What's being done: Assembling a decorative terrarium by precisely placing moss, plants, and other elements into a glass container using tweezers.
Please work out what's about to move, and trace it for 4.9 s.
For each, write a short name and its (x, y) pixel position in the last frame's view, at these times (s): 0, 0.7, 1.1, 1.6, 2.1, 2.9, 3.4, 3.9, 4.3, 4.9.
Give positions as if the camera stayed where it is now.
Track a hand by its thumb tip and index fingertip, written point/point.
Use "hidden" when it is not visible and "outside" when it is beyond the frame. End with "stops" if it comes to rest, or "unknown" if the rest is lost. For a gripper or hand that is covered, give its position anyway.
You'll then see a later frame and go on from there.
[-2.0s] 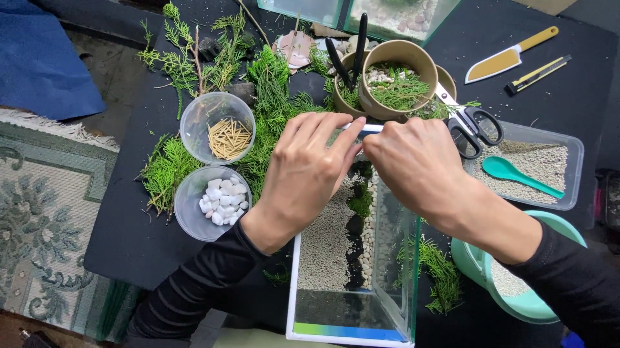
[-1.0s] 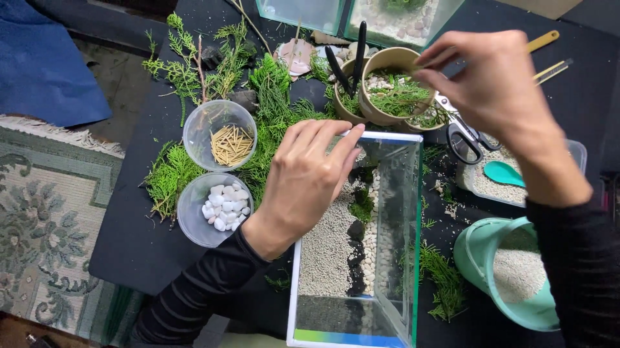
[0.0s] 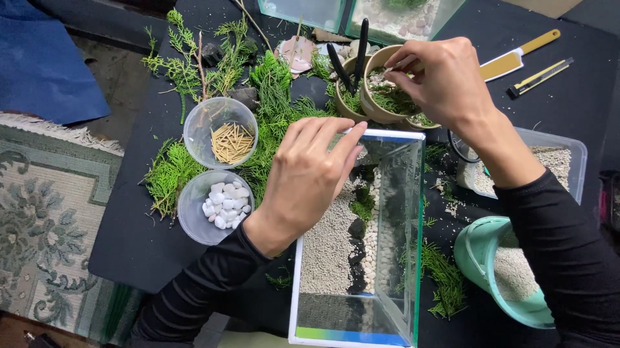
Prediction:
metal tweezers: (395, 69) (432, 103) (396, 154) hidden hidden (409, 147) (416, 65) (405, 54) (402, 43) (408, 45)
right hand: (386, 77)/(386, 61) (430, 107)/(439, 101) (409, 171)/(411, 174) (387, 156)/(403, 177) (379, 151)/(398, 174) (429, 152)/(425, 145) (405, 78)/(407, 67) (395, 69)/(401, 63) (391, 64)/(394, 59) (391, 65)/(398, 61)

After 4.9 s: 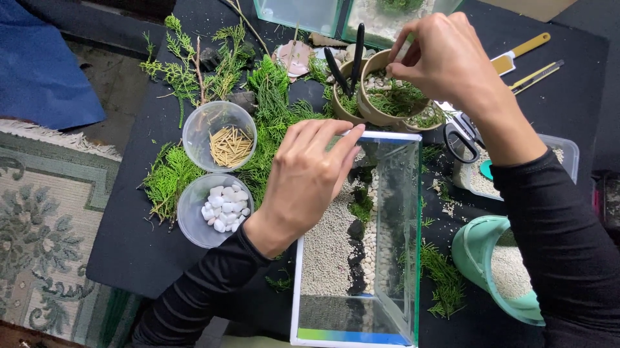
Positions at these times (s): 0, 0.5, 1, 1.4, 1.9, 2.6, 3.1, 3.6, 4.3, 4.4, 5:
metal tweezers: (404, 49) (397, 53) (393, 59) (390, 61) (389, 61) (394, 57) (392, 58) (419, 60) (397, 156) stops
right hand: (388, 69)/(395, 65) (390, 67)/(392, 59) (386, 73)/(389, 67) (388, 70)/(382, 66) (387, 70)/(379, 64) (388, 70)/(388, 64) (386, 69)/(385, 63) (402, 72)/(407, 65) (404, 172)/(407, 172) (401, 164)/(413, 167) (393, 143)/(413, 171)

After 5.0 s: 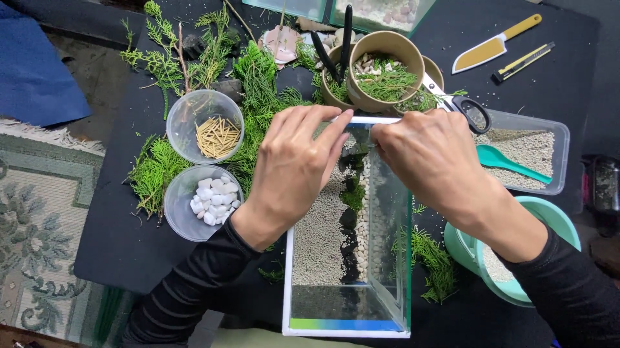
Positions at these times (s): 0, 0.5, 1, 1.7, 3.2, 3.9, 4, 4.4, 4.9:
left hand: (347, 137)/(350, 111) (346, 138)/(349, 111) (347, 137)/(350, 111) (363, 151)/(356, 113) (348, 140)/(354, 120) stops
right hand: (384, 129)/(405, 156) (391, 148)/(397, 140) (388, 137)/(410, 156) (391, 159)/(390, 151) (369, 150)/(374, 158) (370, 145)/(372, 154) stops

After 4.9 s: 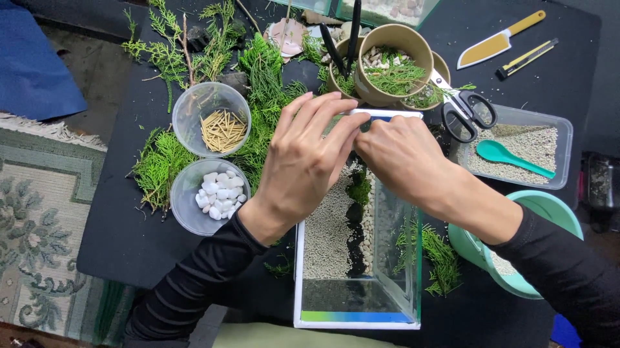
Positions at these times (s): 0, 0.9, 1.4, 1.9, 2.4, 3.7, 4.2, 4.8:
metal tweezers: hidden (422, 42) (393, 47) (391, 27) (391, 30) hidden (471, 74) (469, 285)
right hand: (373, 139)/(375, 150) (421, 46)/(420, 36) (390, 51)/(376, 39) (380, 42)/(383, 40) (381, 46)/(382, 39) (383, 50)/(370, 48) (449, 76)/(452, 67) (467, 286)/(467, 276)

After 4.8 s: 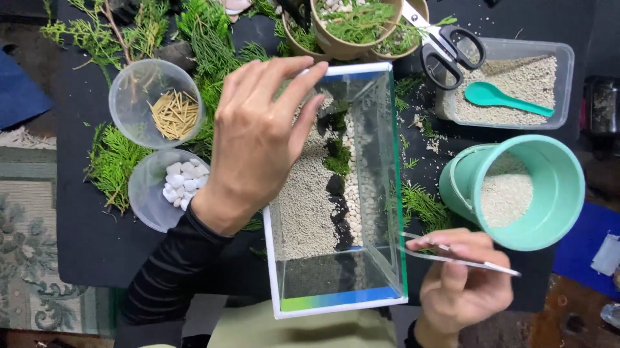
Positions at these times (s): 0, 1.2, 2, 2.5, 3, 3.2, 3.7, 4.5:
metal tweezers: (457, 256) hidden outside outside outside (452, 62) (375, 235) hidden
right hand: (454, 258)/(455, 245) (426, 4)/outside outside outside outside (409, 81)/(402, 59) (391, 242)/(376, 235) (339, 231)/(348, 237)

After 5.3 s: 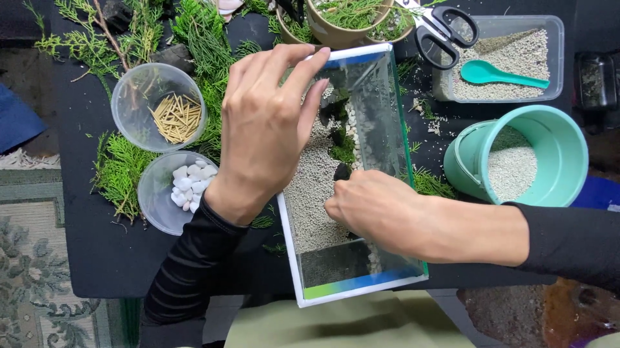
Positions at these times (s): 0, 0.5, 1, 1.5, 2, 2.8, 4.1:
right hand: (352, 202)/(355, 212) (352, 208)/(352, 217) (349, 213)/(355, 219) (348, 219)/(353, 222) (415, 151)/(397, 136) outside (419, 44)/(397, 46)

